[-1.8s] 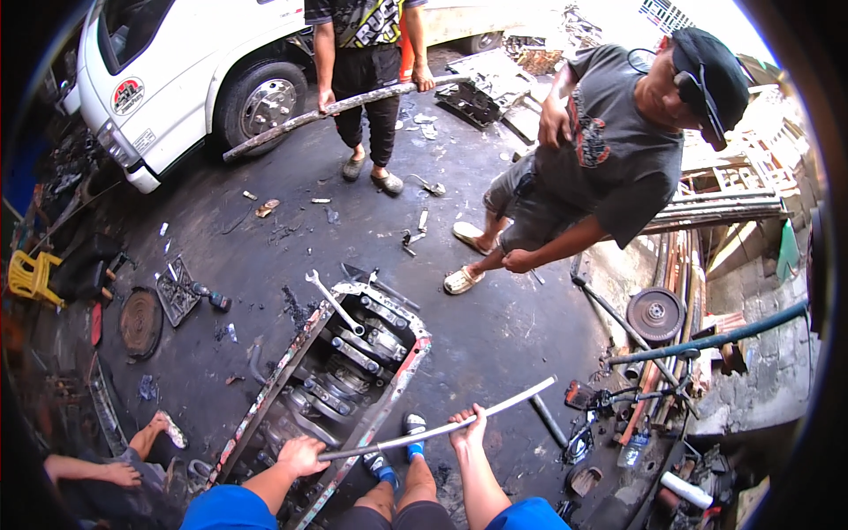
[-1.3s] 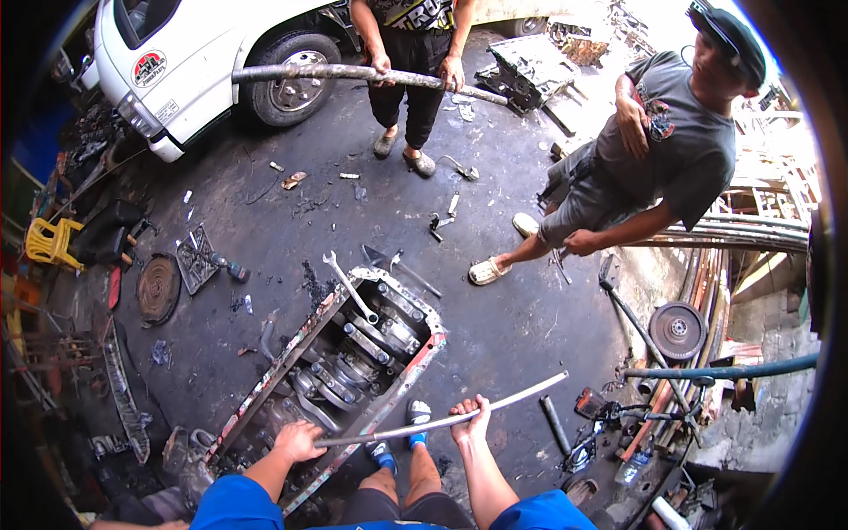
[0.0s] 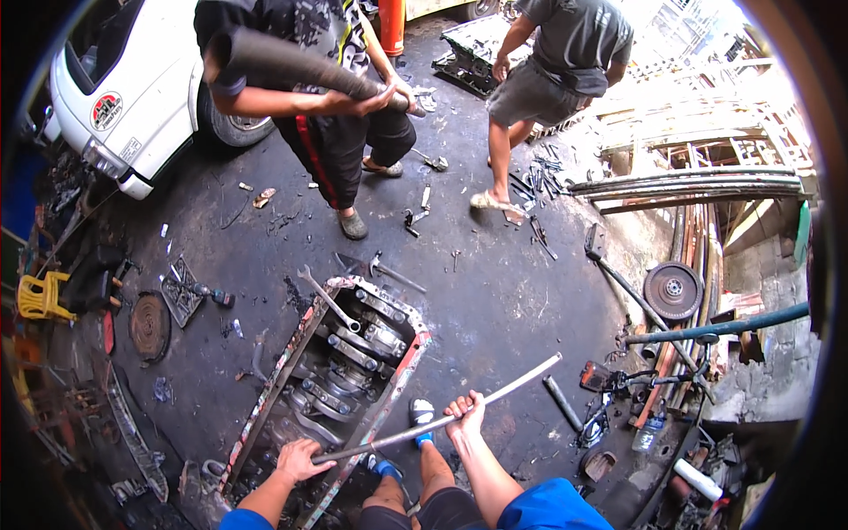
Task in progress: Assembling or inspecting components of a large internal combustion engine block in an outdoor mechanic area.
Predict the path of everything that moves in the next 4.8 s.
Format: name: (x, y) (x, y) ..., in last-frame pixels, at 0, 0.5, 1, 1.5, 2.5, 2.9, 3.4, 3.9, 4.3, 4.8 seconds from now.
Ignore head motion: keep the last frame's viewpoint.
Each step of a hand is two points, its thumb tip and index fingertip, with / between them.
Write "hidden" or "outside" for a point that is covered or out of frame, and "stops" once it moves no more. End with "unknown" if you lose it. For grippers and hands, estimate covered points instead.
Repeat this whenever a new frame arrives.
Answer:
long silver breaker bar: (443, 421) (440, 422) (438, 425) (441, 422) (436, 421) (432, 424) (427, 430) stops
long rusty steel pipe: (338, 79) (338, 79) (338, 79) (338, 79) (338, 79) (338, 79) (338, 79) (338, 79) (338, 79) (480, 362)
left hand: (333, 464)/(317, 454) (291, 431)/(289, 442) (280, 437)/(285, 448) (280, 433)/(283, 446) stops
right hand: (472, 389)/(472, 405) (473, 390)/(472, 405) (476, 390)/(474, 404) (477, 390)/(473, 397) (490, 403)/(472, 386) (493, 406)/(471, 388) (507, 422)/(478, 403) (505, 423)/(478, 407) (503, 417)/(477, 399) (490, 394)/(476, 390)

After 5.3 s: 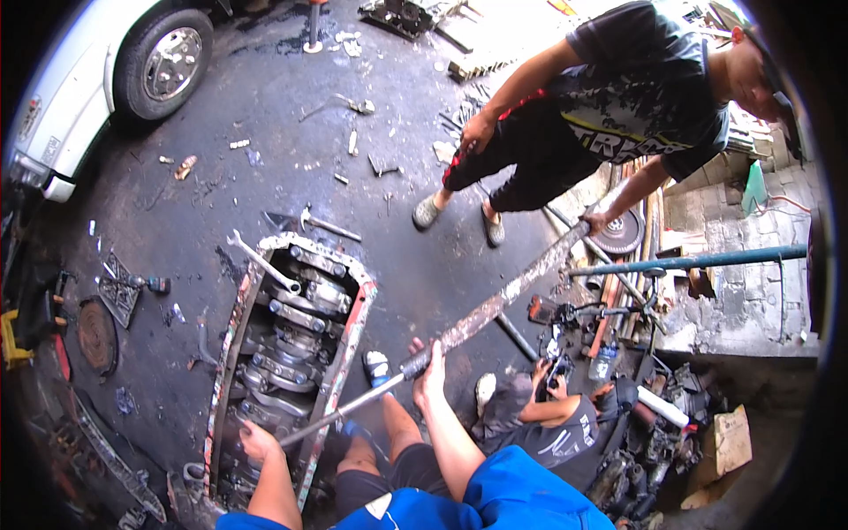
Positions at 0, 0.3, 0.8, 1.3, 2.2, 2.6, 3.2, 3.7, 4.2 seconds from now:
long silver breaker bar: (387, 386) (381, 385) (373, 395) (376, 398) (375, 391) (382, 387) (366, 394) stops
long rusty steel pipe: (506, 294) (497, 298) (475, 308) (450, 310) stops
left hand: (243, 418)/(244, 429) (246, 415)/(245, 425) (245, 419)/(250, 429) (249, 420)/(255, 429) (259, 412)/(261, 419) (257, 410)/(261, 415) (260, 411)/(265, 419) stops
right hand: (437, 342)/(431, 339) (422, 346)/(422, 344) (425, 351)/(421, 351) (387, 421)/(390, 422) (280, 420)/(281, 408) (275, 417)/(277, 405) (259, 425)/(254, 409) (261, 429)/(253, 417) (263, 428)/(254, 418)

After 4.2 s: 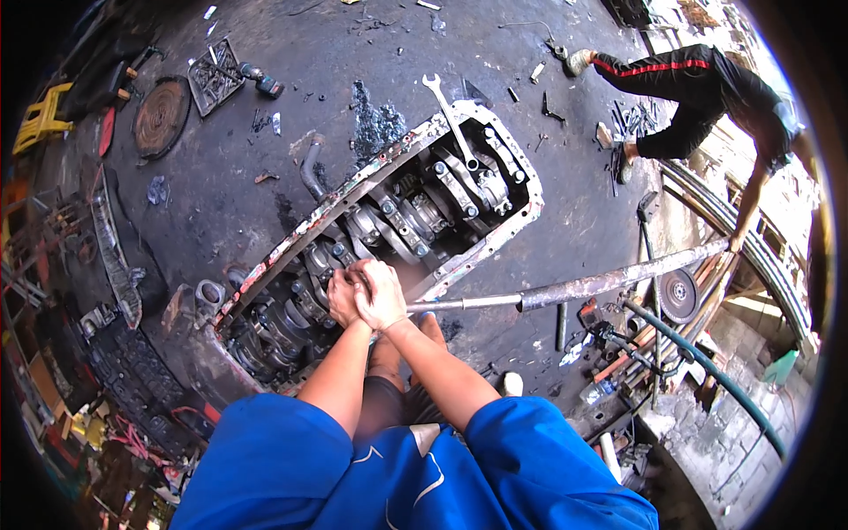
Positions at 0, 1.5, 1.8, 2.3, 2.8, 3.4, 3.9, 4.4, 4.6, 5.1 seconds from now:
long silver breaker bar: (488, 301) (482, 266) (476, 263) (469, 252) (466, 245) (454, 228) (428, 197) (390, 192) (377, 186) (350, 190)
left hand: (351, 269)/(346, 277) (342, 280)/(345, 292) (340, 278)/(344, 291) (337, 286)/(339, 297) (334, 287)/(338, 296) (336, 291)/(343, 300) (347, 289)/(351, 301) (351, 290)/(348, 296) (349, 283)/(345, 288) (346, 282)/(340, 283)
right hand: (360, 287)/(357, 272) (368, 299)/(365, 284) (366, 297)/(360, 282) (358, 302)/(354, 292) (355, 303)/(349, 291) (355, 304)/(350, 293) (350, 305)/(345, 295) (345, 312)/(338, 302) (345, 312)/(338, 302) (347, 323)/(335, 313)

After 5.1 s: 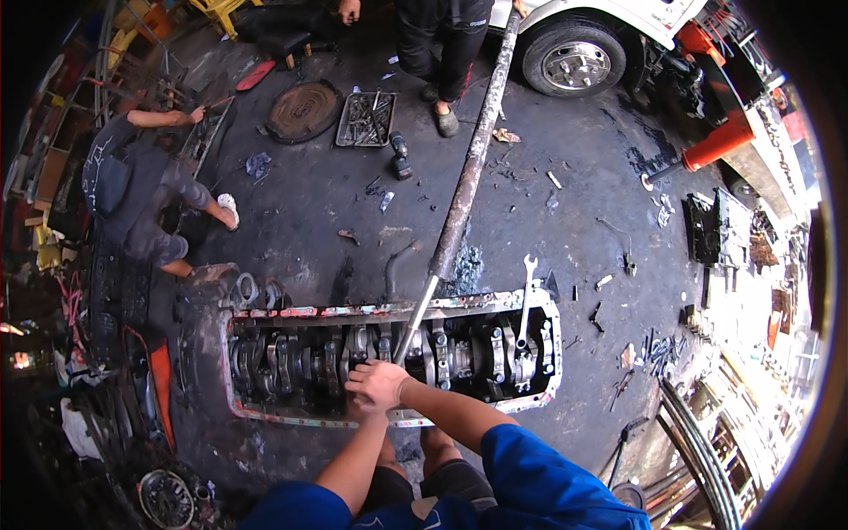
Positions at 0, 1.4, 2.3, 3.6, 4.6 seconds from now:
long silver breaker bar: (423, 305) (415, 312) (405, 353) (388, 491) (461, 461)
long rusty steel pipe: (478, 148) (469, 161) (509, 217) (618, 399) (618, 399)
left hand: (369, 369)/(362, 365) (396, 390)/(388, 395) (305, 463)/(301, 457) (347, 433)/(349, 426) (381, 420)/(378, 410)
right hand: (360, 402)/(355, 389) (435, 264)/(447, 259) (451, 267)/(457, 271) outside (519, 492)/(521, 487)

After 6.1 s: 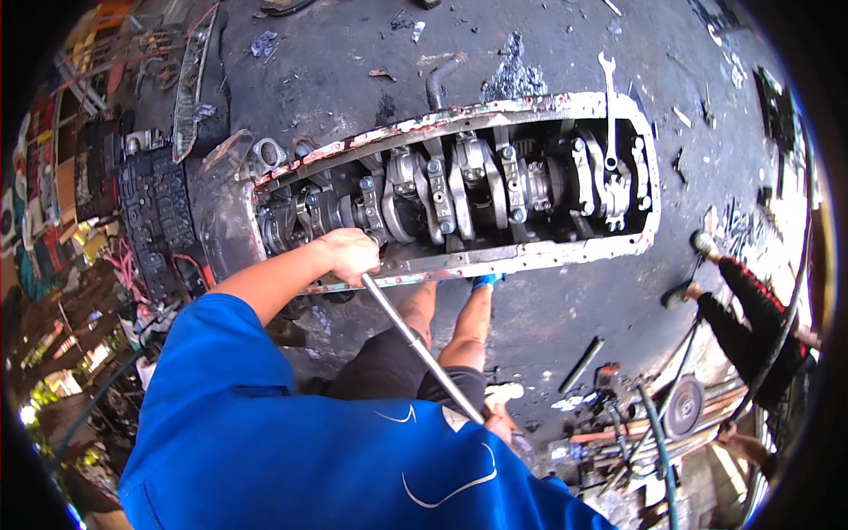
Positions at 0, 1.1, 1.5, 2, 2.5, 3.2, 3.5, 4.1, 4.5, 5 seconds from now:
long silver breaker bar: (431, 362) (418, 348) (421, 361) (475, 307) (562, 265) (551, 84) (560, 263) (485, 306) (534, 265) (545, 85)
left hand: (361, 284)/(358, 271) (354, 282)/(356, 272) (339, 288)/(344, 277) (395, 206)/(401, 195) (406, 198)/(411, 177) (409, 180)/(408, 175) (404, 190)/(414, 174) (407, 185)/(422, 177) (413, 191)/(418, 181) (416, 174)/(403, 166)
right hand: (481, 424)/(488, 414) (477, 419)/(486, 411) (476, 418)/(483, 413) (515, 386)/(522, 382) (635, 312)/(639, 312) (652, 54)/(652, 53) (637, 313)/(641, 305) (517, 386)/(527, 383) (599, 325)/(608, 317) (627, 57)/(635, 51)

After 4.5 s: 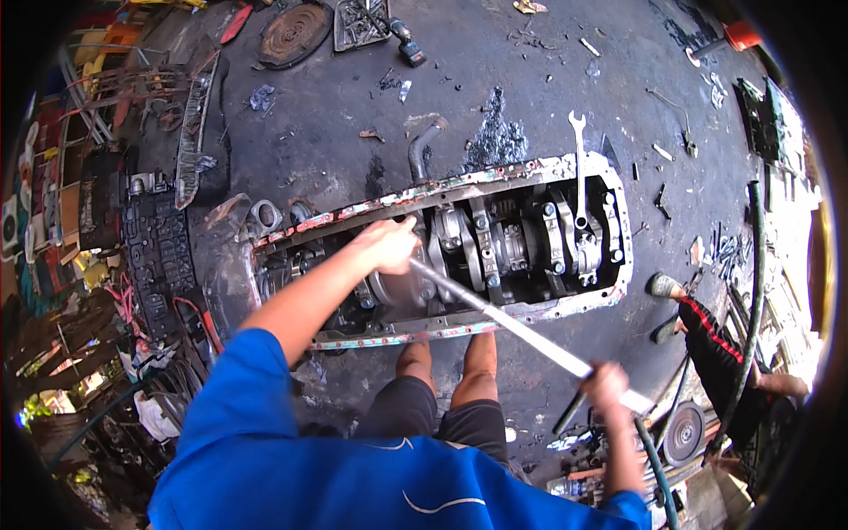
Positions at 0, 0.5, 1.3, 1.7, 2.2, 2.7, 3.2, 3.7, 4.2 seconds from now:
long silver breaker bar: (514, 326) (525, 158) (409, 401) (416, 407) (448, 405) (477, 368) (482, 393) (492, 387) (495, 371)
left hand: (402, 261)/(407, 251) (405, 246)/(394, 235) (351, 325)/(364, 313) (350, 326)/(363, 313) (350, 339)/(355, 326) (360, 331)/(368, 312) (363, 330)/(370, 315) (360, 326)/(364, 312) (364, 319)/(369, 305)
right hand: (579, 377)/(589, 368) (605, 119)/(613, 112) (450, 455)/(458, 455) (445, 456)/(457, 452) (499, 444)/(509, 442) (553, 391)/(559, 390) (516, 429)/(522, 429) (517, 406)/(527, 399) (428, 428)/(452, 423)

